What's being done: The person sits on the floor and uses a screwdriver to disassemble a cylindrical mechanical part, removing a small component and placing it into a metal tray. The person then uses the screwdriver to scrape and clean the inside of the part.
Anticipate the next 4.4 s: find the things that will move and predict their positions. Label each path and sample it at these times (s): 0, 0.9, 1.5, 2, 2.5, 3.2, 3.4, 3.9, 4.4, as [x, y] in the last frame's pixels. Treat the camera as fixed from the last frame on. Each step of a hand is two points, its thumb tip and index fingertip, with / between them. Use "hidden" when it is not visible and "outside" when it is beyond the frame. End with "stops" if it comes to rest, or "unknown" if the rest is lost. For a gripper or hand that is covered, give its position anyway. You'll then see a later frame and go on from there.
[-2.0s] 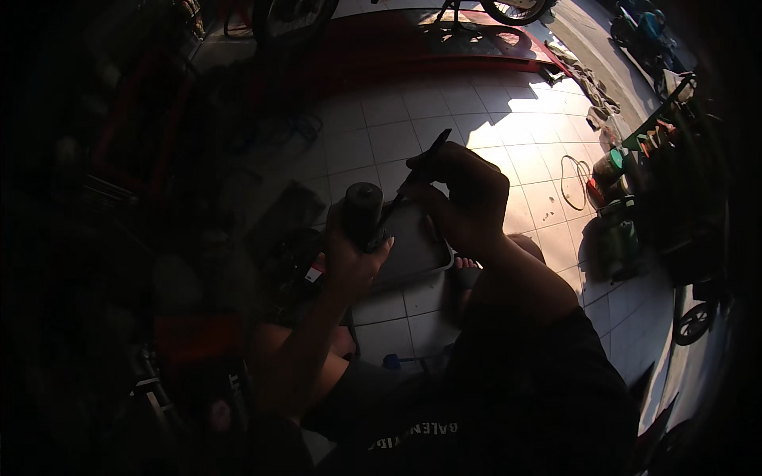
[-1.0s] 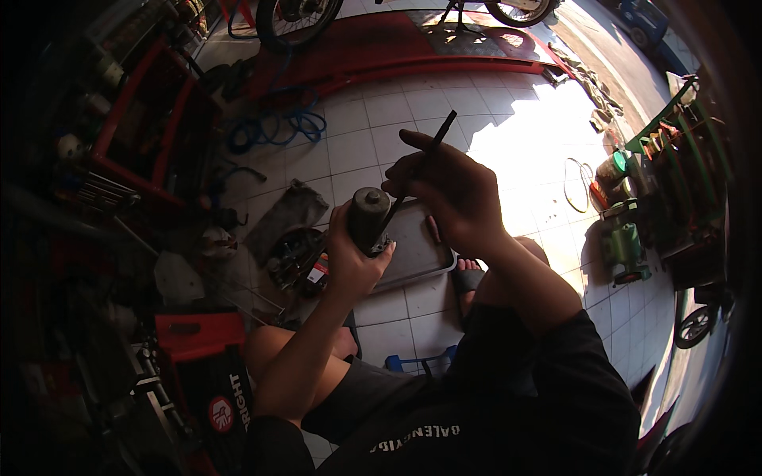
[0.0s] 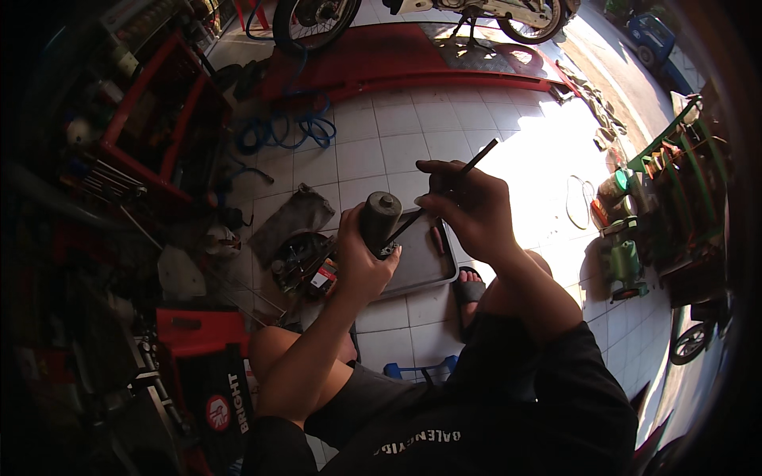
grey cylindrical starter motor body: [380, 218] [388, 212] [377, 212] [375, 217] [373, 215] [374, 207] [373, 206] [359, 201] [361, 188]
long dark screwdriver shaft: [442, 192] [436, 187] [428, 178] [428, 176] [436, 167] [414, 209] [409, 226] hidden hidden
dark metal motor end cap: [383, 249] [389, 243] [379, 242] [378, 247] [378, 241] [381, 237] [376, 233] hidden hidden
left hand: [395, 245]/[376, 208] [400, 240]/[376, 202] [394, 242]/[372, 201] [395, 249]/[375, 208] [397, 245]/[377, 207] [397, 238]/[371, 199] [395, 232]/[368, 198] [347, 208]/[358, 196] [374, 208]/[356, 187]
right hand: [427, 204]/[423, 170] [426, 202]/[418, 191] [410, 201]/[408, 180] [417, 200]/[409, 160] [420, 198]/[418, 156] [406, 229]/[402, 216] [379, 247]/[392, 238] [382, 236]/[383, 230] [373, 228]/[375, 222]

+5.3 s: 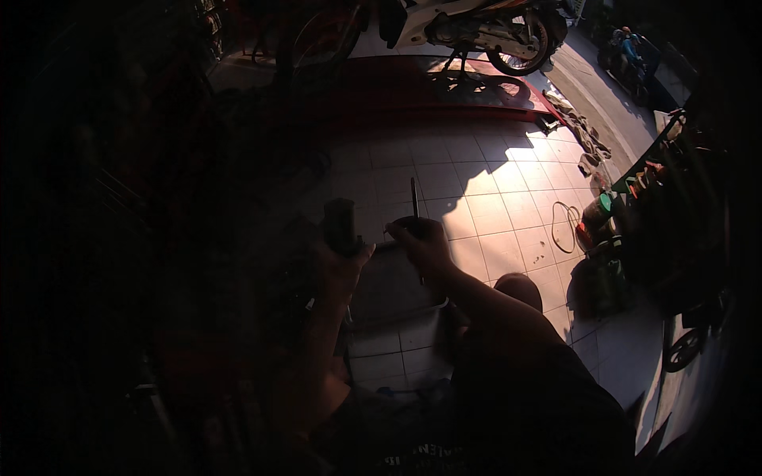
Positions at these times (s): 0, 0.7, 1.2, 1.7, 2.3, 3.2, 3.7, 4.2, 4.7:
grey cylindrical starter motor body: [341, 224] [289, 229] [299, 226] [350, 237] [398, 274] [383, 255] [325, 243] [341, 247] [352, 248]
long dark screwdriver shaft: [417, 226] [378, 317] [408, 276] [420, 229] [418, 241] [405, 245] [429, 215] [439, 228] [431, 238]
dark metal motor end cap: hidden [310, 255] [320, 254] [356, 272] [381, 300] [364, 268] [344, 266] stops
left hand: [373, 248]/[346, 223] [316, 233]/[307, 229] [323, 234]/[315, 228] [374, 260]/[362, 238] [387, 318]/[400, 273] [339, 243]/[374, 236] [309, 235]/[340, 232] [302, 227]/[346, 228] [312, 231]/[351, 232]
right hand: [391, 228]/[392, 228] [363, 317]/[374, 320] [395, 273]/[394, 277] [387, 233]/[387, 217] [416, 285]/[388, 245] [376, 273]/[384, 237] [417, 212]/[405, 201] [426, 234]/[417, 227] [411, 246]/[406, 235]

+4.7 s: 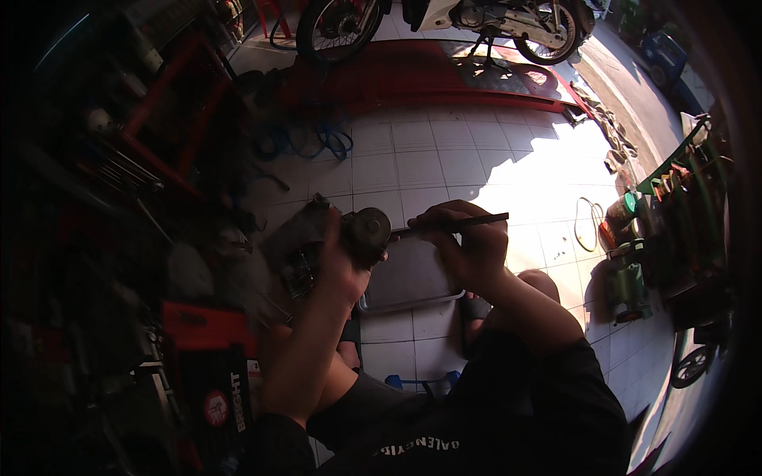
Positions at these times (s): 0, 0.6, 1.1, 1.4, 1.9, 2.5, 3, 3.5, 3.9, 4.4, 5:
grey cylindrical starter motor body: [368, 231] [375, 231] [371, 231] [373, 237] [383, 241] [385, 236] [386, 236] [385, 235] [383, 237] [373, 238] [373, 239]
dark metal motor end cap: [362, 252] [366, 253] [363, 252] [361, 256] [366, 256] [379, 258] [378, 259] [378, 259] [376, 261] [369, 263] [369, 263]
left hand: [328, 211]/[368, 214] [334, 209]/[372, 213] [331, 212]/[370, 217] [329, 215]/[364, 221] [338, 213]/[375, 223] [348, 216]/[385, 227] [347, 215]/[383, 226] [346, 215]/[383, 225] [347, 217]/[383, 226] stops
right hand: [426, 232]/[422, 220] [428, 234]/[424, 226] [418, 238]/[414, 228] [418, 237]/[417, 228] [427, 238]/[416, 238] [440, 219]/[435, 192] [435, 227]/[428, 212] [437, 231]/[432, 216] [435, 231]/[426, 209] [423, 233]/[420, 208] [421, 233]/[416, 203]

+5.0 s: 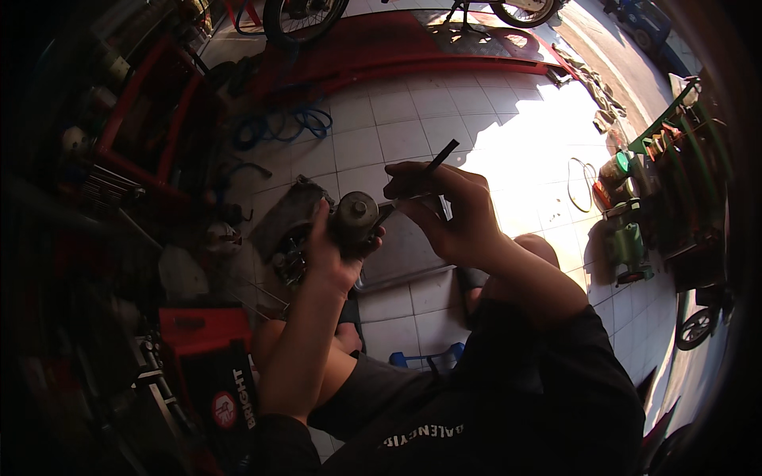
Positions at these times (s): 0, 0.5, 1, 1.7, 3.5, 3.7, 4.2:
long dark screwdriver shaft: [419, 181] [416, 182] [406, 186] [395, 198] [420, 175] [443, 162] [395, 207]
right hand: [402, 203]/[392, 171] [404, 197]/[401, 173] [402, 192]/[395, 160] [395, 198]/[387, 166] [419, 182]/[406, 157] [430, 175]/[420, 151] [379, 231]/[391, 219]

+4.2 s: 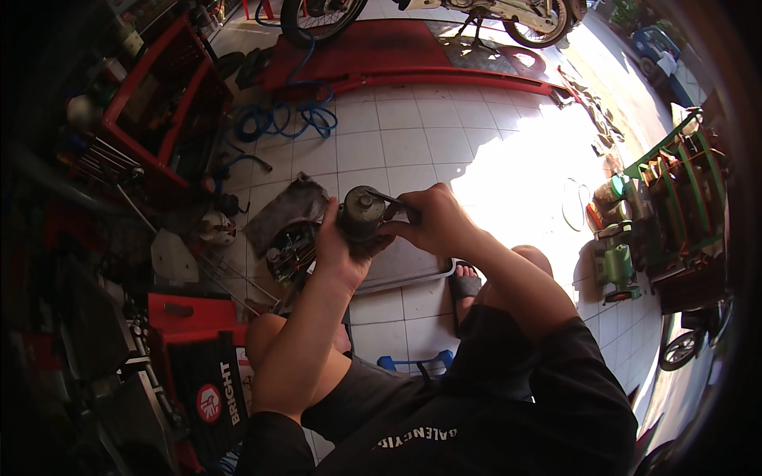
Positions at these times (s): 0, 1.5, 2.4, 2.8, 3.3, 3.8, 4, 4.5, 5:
grey cylindrical starter motor body: [363, 209] [284, 200] [361, 204] [390, 215] [398, 218] [400, 215] [391, 217] [398, 220] [413, 205]
long dark screwdriver shaft: [406, 208] [379, 293] [413, 210] hidden hidden hidden hidden hidden hidden
dark metal motor end cap: [364, 239] [311, 220] [358, 231] [361, 218] [369, 212] [371, 211] [363, 212] [369, 212] [386, 198]
left hand: [333, 198]/[365, 198] [280, 203]/[305, 194] [320, 187]/[360, 194] [342, 187]/[371, 193] [346, 187]/[367, 193] [346, 187]/[377, 195] [341, 188]/[370, 196] [344, 185]/[376, 193] [362, 168]/[397, 182]
right hand: [388, 230]/[401, 219] [361, 283]/[369, 287] [389, 239]/[393, 175] [395, 242]/[403, 194] [401, 237]/[410, 200] [399, 232]/[405, 195] [392, 234]/[399, 198] [397, 232]/[404, 196] [408, 225]/[420, 186]

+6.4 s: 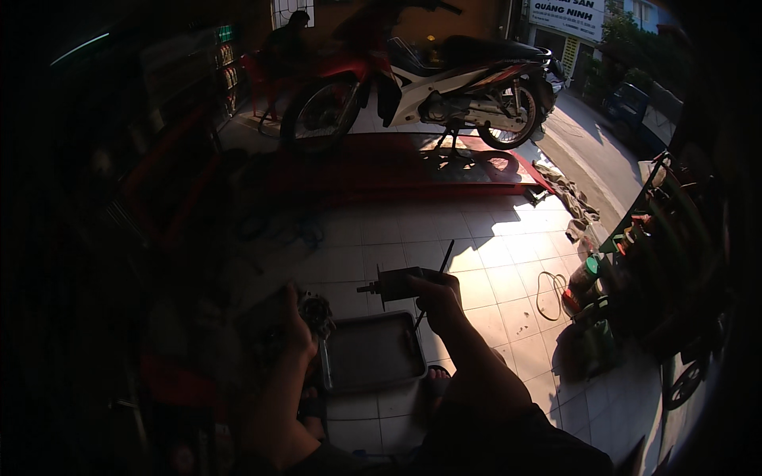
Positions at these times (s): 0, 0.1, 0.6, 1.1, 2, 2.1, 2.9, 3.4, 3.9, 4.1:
grey cylindrical starter motor body: [400, 284] [392, 283] [374, 301] [365, 301] [391, 280] [391, 281] [390, 278] [391, 278] [405, 274] [409, 267]
long dark screwdriver shaft: [433, 286] [430, 282] [403, 315] [394, 318] [410, 302] [412, 299] [410, 306] [410, 307] [419, 305] [425, 303]
dark metal motor end cap: [314, 314] [321, 313] [321, 318] [325, 314] [261, 302] [266, 302] [300, 298] [301, 301] [332, 318] [342, 342]
left hand: [287, 285]/[318, 296] [293, 285]/[327, 300] [294, 290]/[326, 305] [297, 290]/[331, 299] [221, 284]/[260, 277] [223, 287]/[268, 277] [272, 286]/[297, 274] [320, 305]/[297, 278] [346, 324]/[324, 298] [353, 348]/[333, 327]
right hand: [410, 286]/[407, 276] [402, 281]/[398, 279] [386, 293]/[378, 295] [380, 295]/[369, 295] [394, 288]/[386, 283] [396, 284]/[389, 282] [408, 272]/[401, 277] [411, 268]/[405, 276] [420, 262]/[411, 270] [431, 263]/[423, 268]

